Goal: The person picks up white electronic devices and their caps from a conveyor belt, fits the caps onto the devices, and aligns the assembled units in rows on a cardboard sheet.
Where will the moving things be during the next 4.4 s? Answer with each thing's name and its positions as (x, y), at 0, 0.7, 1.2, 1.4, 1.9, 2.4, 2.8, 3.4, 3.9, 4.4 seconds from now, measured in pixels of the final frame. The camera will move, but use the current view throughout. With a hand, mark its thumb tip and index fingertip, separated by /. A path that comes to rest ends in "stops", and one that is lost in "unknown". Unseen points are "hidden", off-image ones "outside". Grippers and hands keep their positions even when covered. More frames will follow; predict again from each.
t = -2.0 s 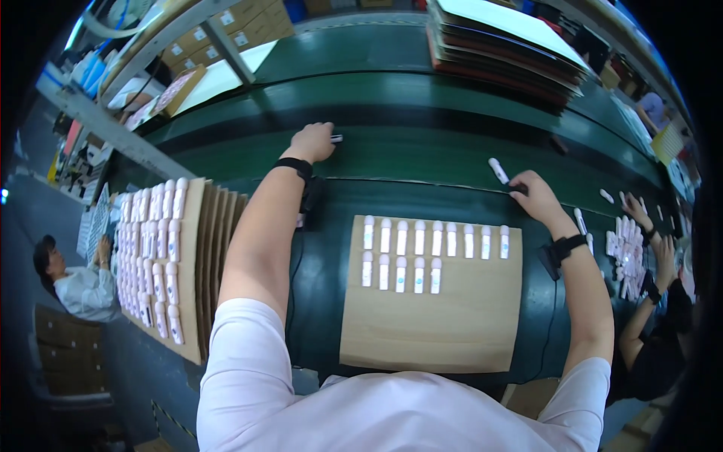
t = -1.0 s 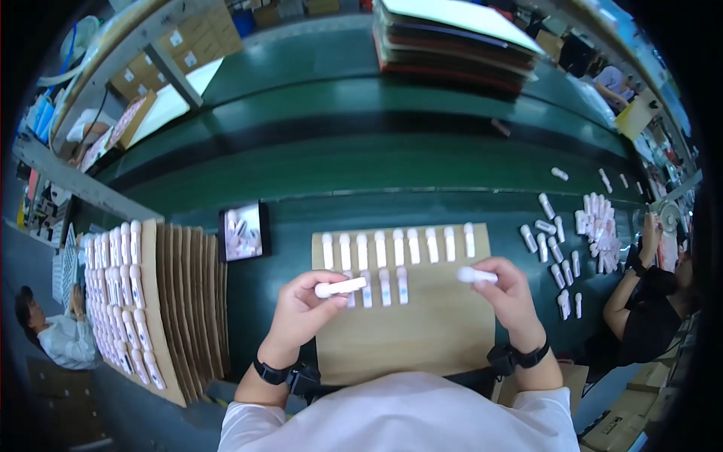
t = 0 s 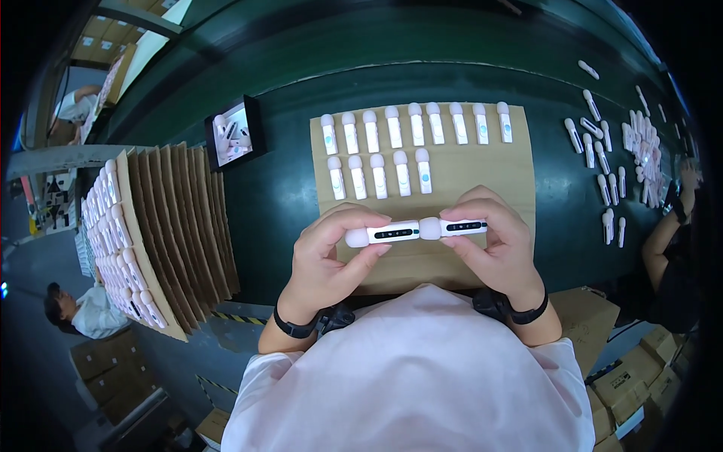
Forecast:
white mini wand device: (383, 234) (384, 231) (408, 226) (418, 224) (449, 215) (453, 188) (447, 170) stops
white mini wand device: (454, 228) (455, 228) (447, 221) (438, 225) (471, 203) (472, 185) (468, 170) stops
white mini wand device: (589, 70) (589, 70) (589, 70) (589, 70) (589, 70) (589, 70) (589, 70) (589, 70) (589, 70) (491, 43)
left hand: (383, 246)/(380, 223) (387, 242)/(385, 219) (397, 234)/(403, 216) (407, 231)/(414, 214) (440, 223)/(447, 202) (452, 227)/(454, 214) (448, 207)/(452, 193) (445, 225)/(458, 209) (403, 293)/(423, 264) (381, 245)/(400, 216)
right hand: (444, 240)/(444, 218) (448, 237)/(448, 220) (449, 230)/(442, 211) (439, 229)/(431, 212) (471, 212)/(472, 192) (478, 213)/(476, 203) (475, 200)/(471, 191) (477, 200)/(473, 185) (543, 115)/(542, 97) (497, 51)/(497, 37)

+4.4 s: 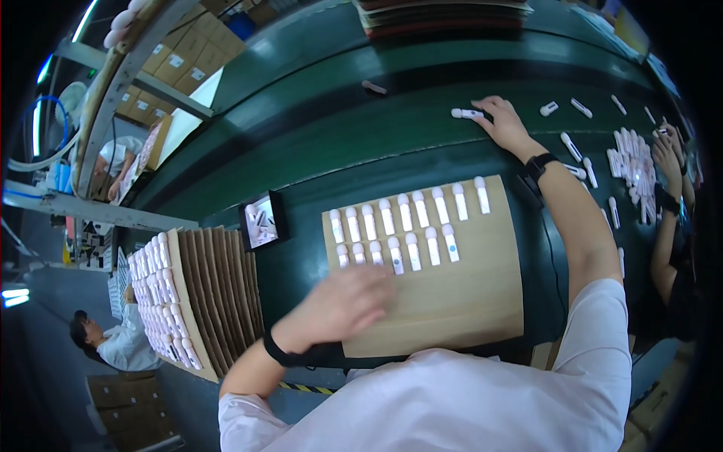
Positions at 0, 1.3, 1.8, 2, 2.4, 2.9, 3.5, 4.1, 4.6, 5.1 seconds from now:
white mini wand device: (374, 87) (352, 73) (322, 248) (320, 281) (362, 293) (346, 314) (364, 318) (377, 301) (411, 298) (476, 271)
white mini wand device: (469, 114) (482, 109) (495, 111) (519, 173) (449, 311) (380, 311) (402, 310) (407, 293) (422, 301) (499, 251)
left hand: (379, 313)/(393, 289) (350, 82)/(350, 78) (330, 255)/(329, 241) (330, 281)/(327, 266) (370, 301)/(369, 284) (362, 321)/(357, 301) (375, 327)/(370, 308) (381, 307)/(382, 292) (412, 307)/(413, 291) (468, 280)/(473, 266)
right hand: (479, 118)/(477, 104) (498, 111)/(495, 105) (509, 108)/(504, 100) (531, 157)/(528, 143) (495, 277)/(494, 258) (430, 308)/(429, 293) (424, 315)/(423, 298) (441, 302)/(438, 281) (434, 307)/(424, 290) (507, 257)/(506, 245)

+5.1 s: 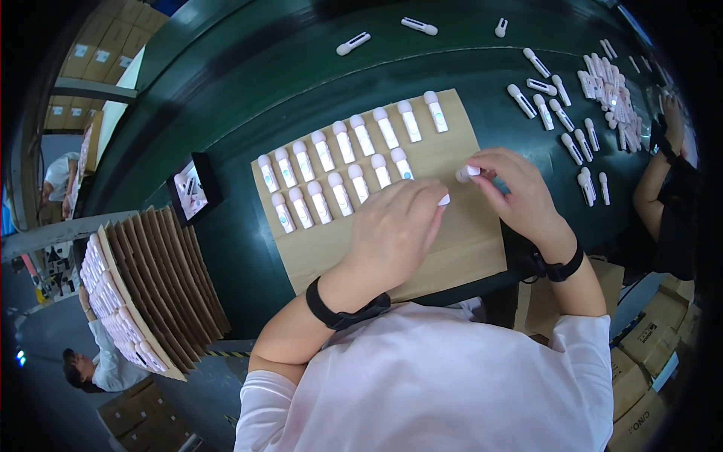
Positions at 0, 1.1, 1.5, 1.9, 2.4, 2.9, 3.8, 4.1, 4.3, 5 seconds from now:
white mini wand device: (442, 200) (431, 160) stops
white mini wand device: (469, 173) (453, 153) stops
white mini wand device: (354, 43) (354, 43) (354, 43) (277, 68) (249, 64) (245, 295) (296, 338) (306, 336) (306, 332) (316, 312)
white mini wand device: (419, 26) (419, 26) (419, 26) (339, 29) (401, 67) (432, 278) (339, 331) (347, 326) (348, 321) (337, 305)
left hand: (434, 213)/(438, 195) (436, 201)/(441, 184) (311, 131)/(308, 121) (287, 78)/(277, 76) (269, 73)/(263, 72) (291, 268)/(283, 250) (326, 323)/(314, 308) (332, 323)/(320, 310) (331, 322)/(319, 309) (333, 307)/(325, 297)
right hand: (478, 182)/(475, 167) (471, 182)/(466, 170) (430, 54)/(412, 46) (374, 38)/(367, 35) (460, 66)/(454, 59) (473, 242)/(478, 225) (381, 302)/(374, 289) (379, 303)/(373, 293) (378, 302)/(372, 292) (378, 290)/(362, 278)

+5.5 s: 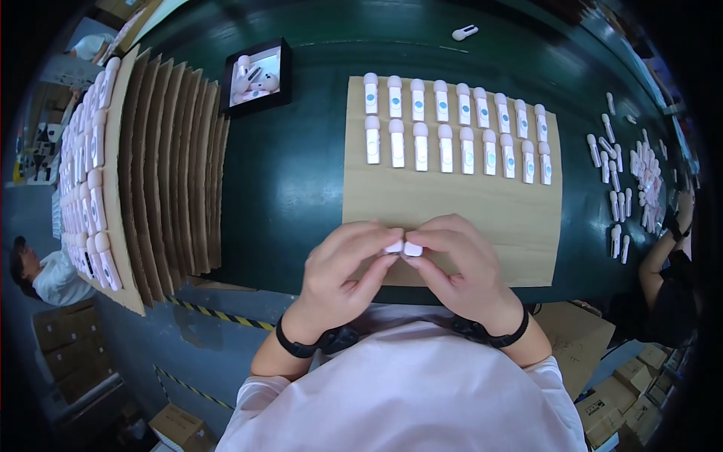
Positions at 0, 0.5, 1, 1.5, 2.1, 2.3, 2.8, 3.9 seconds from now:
white mini wand device: (394, 245) (374, 202) (370, 193) stops
white mini wand device: (412, 247) (396, 207) (395, 195) (395, 188) stops
white mini wand device: (464, 33) (464, 33) (464, 33) (464, 33) (464, 33) (464, 33) (384, 4) (426, 255)
white mini wand device: hidden hidden hidden (596, 84) (596, 84) (582, 80) (564, 66) (512, 262)
left hand: (389, 257)/(393, 238) (368, 232)/(377, 222) (367, 228)/(375, 216) (369, 226)/(371, 208) (338, 29)/(336, 21) (357, 17)/(349, 15) (353, 35)/(346, 27) (416, 260)/(412, 235)
right hand: (416, 256)/(413, 236) (407, 234)/(407, 224) (404, 229)/(396, 217) (406, 233)/(400, 212) (580, 112)/(582, 96) (574, 86)/(581, 78) (557, 72)/(558, 69) (488, 266)/(497, 244)

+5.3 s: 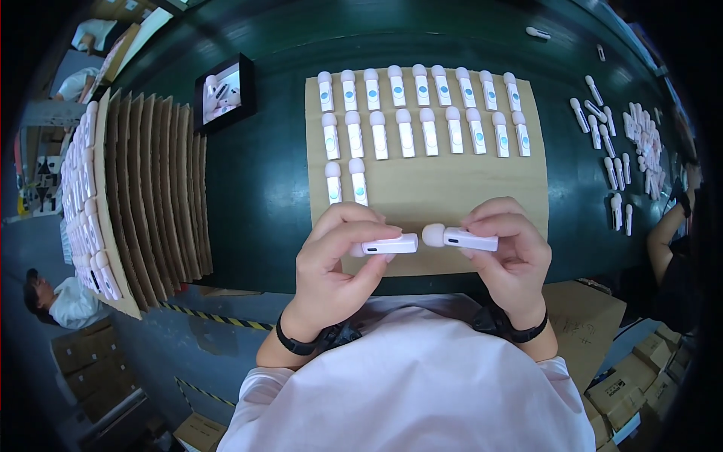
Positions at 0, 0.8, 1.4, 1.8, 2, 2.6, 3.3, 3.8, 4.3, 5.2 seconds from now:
white mini wand device: (384, 245) (390, 227) (391, 197) (387, 184) stops
white mini wand device: (460, 238) (415, 230) (414, 196) (412, 181) stops
white mini wand device: (538, 34) (538, 34) (538, 34) (538, 34) (538, 34) (538, 34) outside (456, 241) (411, 270) (410, 255)
left hand: (385, 257)/(387, 235) (390, 238)/(392, 214) (394, 237)/(402, 224) (393, 223)/(398, 206) (391, 221)/(397, 202) (377, 241)/(378, 223) (351, 228)/(346, 217) (403, 250)/(404, 219) (411, 277)/(408, 246) (404, 264)/(407, 238)
right hand: (462, 251)/(464, 224) (425, 234)/(419, 210) (428, 233)/(420, 218) (427, 216)/(418, 202) (427, 213)/(417, 199) (525, 86)/(523, 72) (477, 4)/outside (496, 241)/(492, 219) (431, 275)/(425, 248) (431, 261)/(426, 235)

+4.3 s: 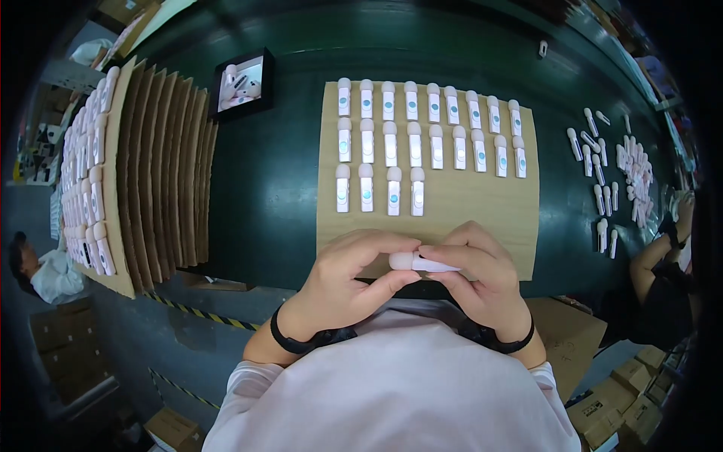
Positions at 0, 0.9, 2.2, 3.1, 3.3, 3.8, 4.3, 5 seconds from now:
white mini wand device: (424, 263) (422, 251) (440, 198) stops
white mini wand device: (602, 118) (602, 118) (602, 118) (565, 89) (559, 90) (518, 52) (329, 80) (159, 130)
white mini wand device: (542, 49) (542, 49) (542, 49) (542, 49) (542, 49) (542, 49) (542, 49) (421, 15)
left hand: (412, 277)/(412, 247) (407, 265)/(412, 240) (394, 275)/(397, 251) (393, 281)/(396, 259) (386, 276)/(391, 257) (395, 206)/(399, 191) (371, 192)/(359, 166) (294, 190)/(285, 171)
right hand: (430, 276)/(429, 250) (432, 264)/(431, 238) (445, 231)/(442, 216) (566, 101)/(566, 94) (559, 93)/(560, 85) (486, 98)/(488, 79) (424, 113)/(412, 78) (421, 18)/(424, 13)

